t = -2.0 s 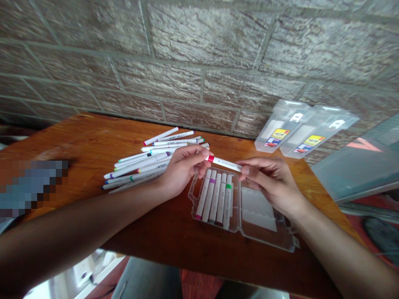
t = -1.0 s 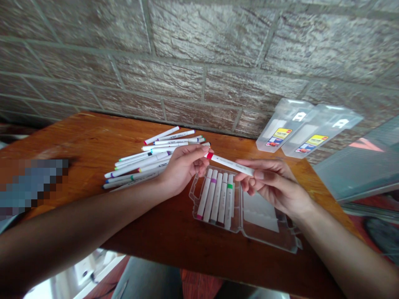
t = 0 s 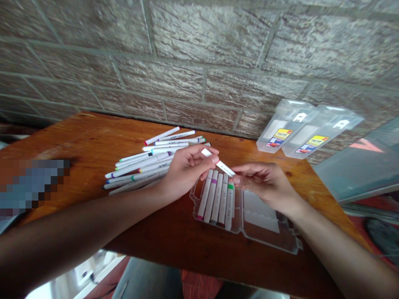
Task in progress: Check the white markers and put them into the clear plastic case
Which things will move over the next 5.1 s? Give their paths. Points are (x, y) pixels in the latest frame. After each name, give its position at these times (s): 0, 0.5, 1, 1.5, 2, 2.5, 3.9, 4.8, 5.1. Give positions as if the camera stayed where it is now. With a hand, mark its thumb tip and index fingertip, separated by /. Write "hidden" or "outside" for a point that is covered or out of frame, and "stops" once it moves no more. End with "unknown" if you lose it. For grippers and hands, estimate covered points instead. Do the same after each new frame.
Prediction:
white marker with red band: (220, 164) (227, 179) (232, 189) (236, 188) (236, 189) (235, 188) (231, 179) (226, 181) (224, 179)
left hand: (222, 158)/(219, 156) (231, 187)/(238, 177) (230, 198)/(243, 182) (231, 195)/(243, 181) (231, 195)/(242, 182) (231, 192)/(237, 178) (226, 170)/(232, 175) (228, 166)/(233, 168) (228, 166)/(234, 165)
right hand: (232, 182)/(226, 175) (234, 179)/(227, 175) (234, 179)/(227, 175) (235, 180)/(228, 176) (234, 181)/(227, 176) (234, 181)/(226, 178) (235, 198)/(225, 172) (234, 201)/(220, 181) (234, 193)/(226, 168)

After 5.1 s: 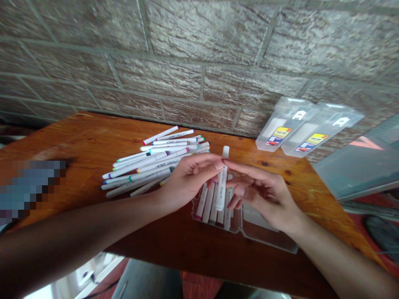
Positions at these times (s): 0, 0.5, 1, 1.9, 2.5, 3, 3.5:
white marker with red band: (223, 179) (232, 186) (243, 174) (238, 200) (236, 200) stops
left hand: (227, 165)/(233, 164) (233, 186)/(243, 176) (231, 195)/(243, 179) (236, 238)/(234, 229) stops
right hand: (233, 192)/(224, 167) (231, 184)/(229, 148) (240, 171)/(240, 144) (233, 182)/(235, 177) stops

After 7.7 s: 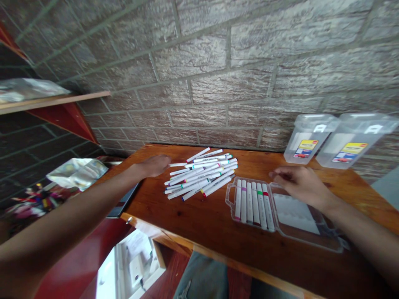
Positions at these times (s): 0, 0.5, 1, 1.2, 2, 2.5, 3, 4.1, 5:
white marker with light green band: (176, 164) (225, 157) (263, 168) (264, 168) (255, 181) (264, 173) stops
left hand: (170, 166)/(167, 168) (219, 166)/(217, 165) (258, 178)/(256, 176) (257, 180)/(257, 178) (251, 181)/(253, 174) (247, 175)/(253, 172) (246, 176)/(252, 175) (246, 174)/(252, 174) (248, 178)/(254, 171)
right hand: (272, 175)/(270, 180) (272, 168)/(273, 177) (268, 168)/(268, 167) (265, 172)/(267, 176) (259, 185)/(257, 192) (267, 171)/(268, 171) (269, 172)/(270, 172) (268, 171)/(269, 179) (269, 170)/(268, 171)

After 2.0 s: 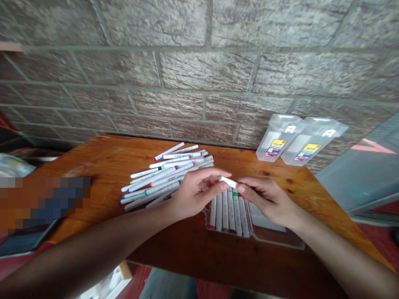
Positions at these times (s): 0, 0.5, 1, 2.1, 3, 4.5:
white marker with light green band: (233, 184) (242, 176) stops
left hand: (229, 186)/(231, 177) (225, 179)/(231, 175) stops
right hand: (237, 189)/(233, 195) (246, 174)/(245, 173) (248, 175)/(248, 175) (247, 174)/(247, 182) (248, 174)/(246, 174) (247, 173)/(245, 173)

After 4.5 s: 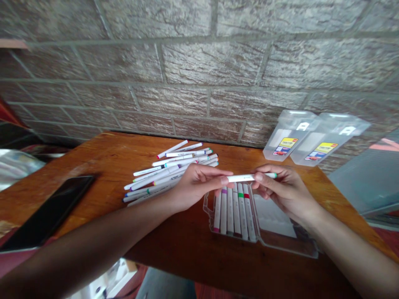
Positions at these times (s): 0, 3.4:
white marker with light green band: (250, 177) (234, 157)
left hand: (231, 180)/(235, 173) (205, 153)/(216, 153)
right hand: (255, 174)/(252, 173) (249, 149)/(245, 150)

